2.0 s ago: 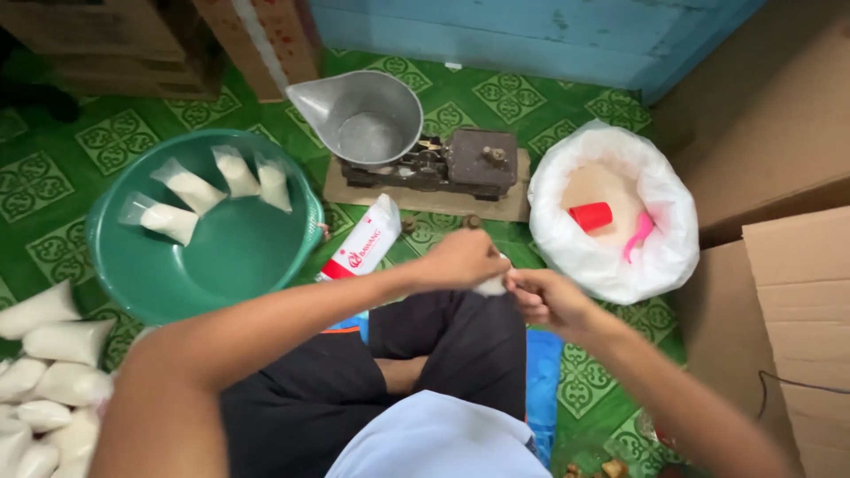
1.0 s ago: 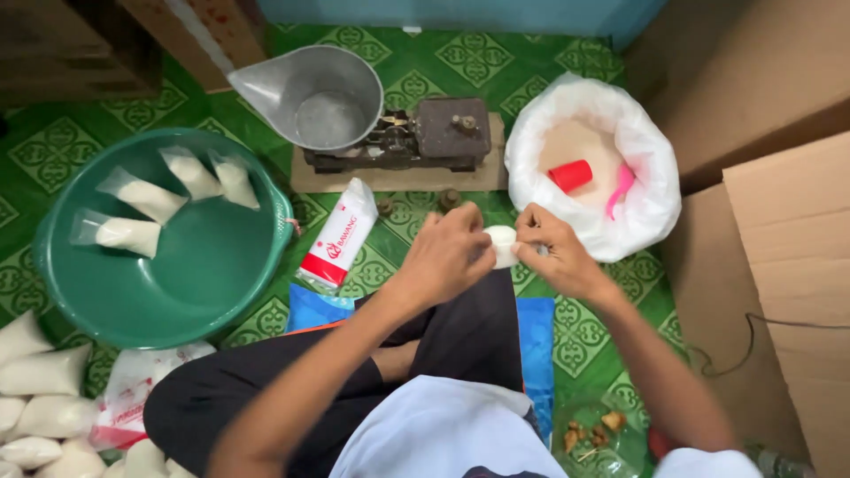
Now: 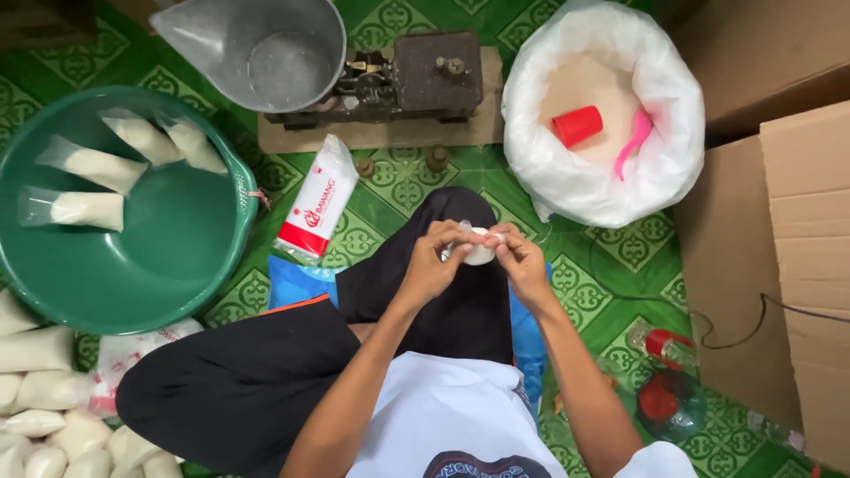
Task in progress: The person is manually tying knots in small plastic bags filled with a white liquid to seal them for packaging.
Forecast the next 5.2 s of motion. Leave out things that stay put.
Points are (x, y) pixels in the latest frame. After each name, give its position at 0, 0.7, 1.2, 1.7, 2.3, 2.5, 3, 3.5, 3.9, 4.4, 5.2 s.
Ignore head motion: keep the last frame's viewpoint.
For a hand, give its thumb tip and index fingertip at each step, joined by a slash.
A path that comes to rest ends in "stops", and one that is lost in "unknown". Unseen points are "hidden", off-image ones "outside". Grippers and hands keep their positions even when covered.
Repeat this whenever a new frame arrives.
left hand: (478, 247)/(483, 240) (485, 250)/(484, 241) (488, 251)/(479, 238) (483, 252)/(481, 223) (483, 252)/(471, 230) (484, 253)/(474, 237) (476, 261)/(476, 245) (477, 254)/(476, 251) (462, 238)/(460, 243) (486, 258)/(476, 237) (462, 246)/(462, 260)
right hand: (499, 241)/(488, 247) (486, 237)/(489, 231) (489, 237)/(485, 234) (494, 237)/(489, 236) (492, 240)/(488, 247) (491, 244)/(495, 248) (483, 248)/(491, 253) (482, 259)/(487, 263) (487, 259)/(495, 262) (490, 257)/(492, 258) (482, 261)/(486, 265)

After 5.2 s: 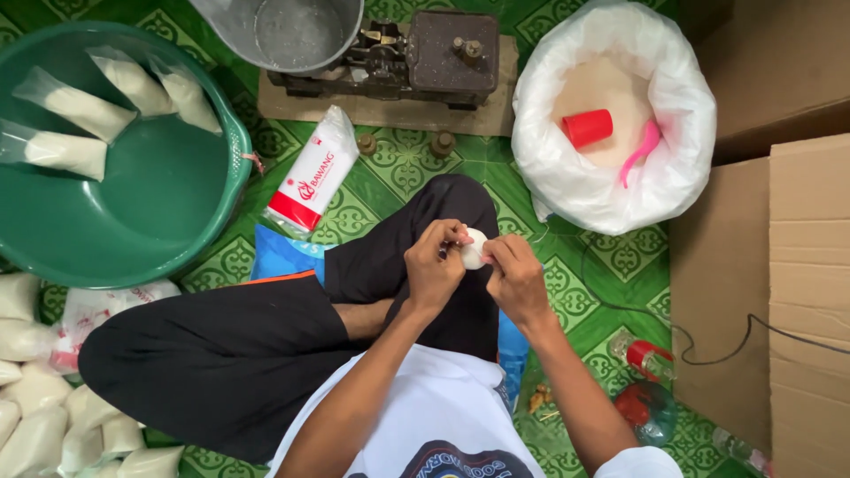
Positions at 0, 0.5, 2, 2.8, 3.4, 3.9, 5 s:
small plastic bag with white filling: (473, 248) (476, 245) (483, 246) (489, 246) (487, 245) (490, 242) (484, 246)
left hand: (462, 234)/(461, 248) (465, 232)/(466, 245) (491, 233)/(488, 195) (491, 241)/(494, 235) (485, 237)/(479, 215) (490, 237)/(482, 222) (475, 238)/(478, 237)
right hand: (480, 252)/(484, 256) (484, 252)/(491, 260) (491, 228)/(490, 213) (497, 224)/(497, 224) (495, 229)/(495, 232) (497, 235)/(497, 235) (489, 243)/(497, 248)

